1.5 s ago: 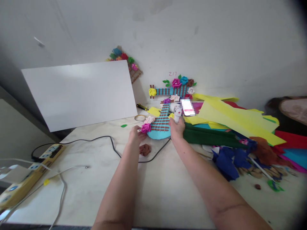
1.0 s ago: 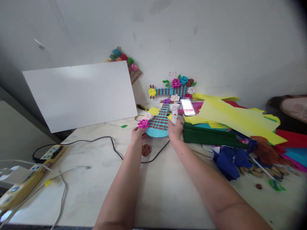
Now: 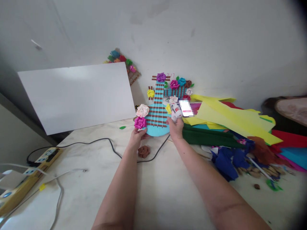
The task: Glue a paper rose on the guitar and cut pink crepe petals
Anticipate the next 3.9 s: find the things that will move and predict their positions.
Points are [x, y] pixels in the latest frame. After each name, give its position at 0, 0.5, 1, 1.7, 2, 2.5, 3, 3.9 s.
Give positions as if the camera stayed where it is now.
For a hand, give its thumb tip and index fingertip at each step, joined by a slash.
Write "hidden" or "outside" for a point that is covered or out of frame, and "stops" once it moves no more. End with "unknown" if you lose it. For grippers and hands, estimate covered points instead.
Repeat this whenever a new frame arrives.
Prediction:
turquoise paper guitar with flowers: [157, 115] [145, 112] stops
left hand: [148, 130]/[144, 127] [138, 127]/[135, 125] stops
right hand: [168, 117]/[170, 116] [168, 115]/[169, 116] [168, 117]/[171, 121] stops

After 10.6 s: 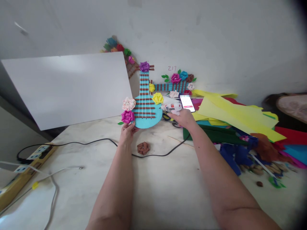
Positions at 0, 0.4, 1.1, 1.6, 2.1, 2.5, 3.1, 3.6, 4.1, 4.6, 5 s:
turquoise paper guitar with flowers: [144, 105] [144, 105] [143, 105] [144, 105] [144, 105] [144, 105] [144, 105] [133, 101] [128, 100] [131, 100] [132, 100]
white hot glue gun: [173, 107] [173, 106] [172, 106] [173, 106] [171, 108] [171, 107] [170, 107] [172, 104] [151, 124] [156, 129] [156, 129]
left hand: [135, 123]/[134, 122] [135, 123]/[133, 122] [135, 123]/[132, 122] [135, 123]/[133, 122] [135, 123]/[133, 121] [135, 123]/[133, 121] [135, 123]/[133, 121] [128, 121]/[125, 119] [126, 120]/[122, 119] [127, 121]/[124, 119] [128, 121]/[125, 119]
right hand: [169, 114]/[173, 115] [170, 113]/[174, 115] [170, 113]/[173, 115] [169, 113]/[174, 114] [168, 115]/[172, 116] [168, 114]/[172, 115] [168, 115]/[172, 114] [168, 111]/[171, 109] [157, 129]/[155, 121] [143, 142]/[144, 137] [145, 149]/[145, 145]

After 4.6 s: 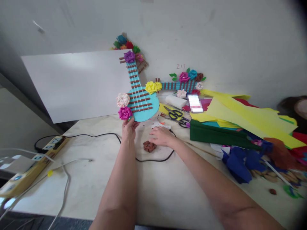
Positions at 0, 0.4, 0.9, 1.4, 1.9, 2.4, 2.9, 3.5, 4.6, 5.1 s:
turquoise paper guitar with flowers: [139, 98] [140, 98] [143, 98] [151, 101] [152, 101] [154, 101] [156, 103] stops
brown paper rose: [150, 146] [150, 147] [159, 124] [174, 110] [176, 109] [174, 109] [174, 110] [174, 111] stops
left hand: [135, 118]/[132, 116] [135, 118]/[132, 116] [137, 118]/[135, 117] [142, 120]/[139, 118] [142, 120]/[140, 118] [142, 120]/[140, 118] stops
right hand: [150, 139]/[150, 135] [152, 146]/[151, 142] [161, 125]/[160, 118] [176, 109]/[175, 103] [178, 108]/[178, 105] [176, 109]/[177, 106] [176, 110]/[177, 105] [177, 110]/[177, 106] [176, 109]/[174, 110] [175, 112]/[174, 111]

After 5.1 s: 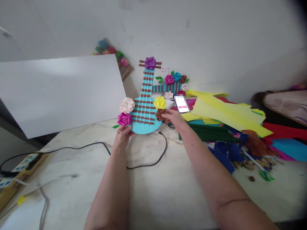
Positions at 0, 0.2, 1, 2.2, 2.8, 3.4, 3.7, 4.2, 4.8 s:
turquoise paper guitar with flowers: [145, 108] [145, 107] [146, 108] [129, 105] [141, 108] [147, 110] [147, 110] [146, 109] [118, 106]
brown paper rose: [161, 115] [161, 115] [162, 116] [146, 105] [158, 113] [162, 117] [162, 118] [161, 117] [136, 105]
left hand: [132, 127]/[130, 124] [132, 127]/[130, 124] [132, 127]/[130, 125] [125, 125]/[122, 123] [131, 126]/[129, 124] [133, 127]/[131, 126] [133, 127]/[131, 127] [133, 128]/[131, 127] [116, 125]/[112, 123]
right hand: [162, 114]/[161, 114] [162, 115]/[161, 114] [162, 116]/[162, 114] [162, 113]/[162, 114] [162, 113]/[161, 114] [163, 117]/[162, 117] [162, 118]/[161, 117] [161, 118]/[160, 116] [155, 120]/[155, 119]

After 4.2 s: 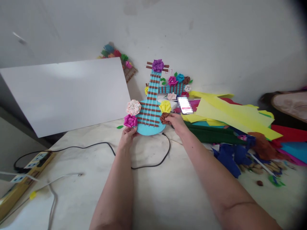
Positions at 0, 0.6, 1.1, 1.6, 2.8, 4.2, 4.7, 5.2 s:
turquoise paper guitar with flowers: [150, 110] [123, 107] [122, 104] [117, 102] [120, 105] [121, 103] hidden hidden
brown paper rose: [165, 118] [140, 106] [138, 103] [131, 103] [132, 109] [133, 107] hidden hidden
left hand: [137, 128]/[135, 127] [120, 125]/[117, 123] [119, 122]/[116, 121] [114, 119]/[111, 118] [113, 121]/[109, 121] [115, 118]/[110, 119] unknown
right hand: [165, 119]/[164, 117] [159, 121]/[159, 120] [156, 126]/[156, 125] [160, 125]/[160, 124] [163, 126]/[161, 125] stops

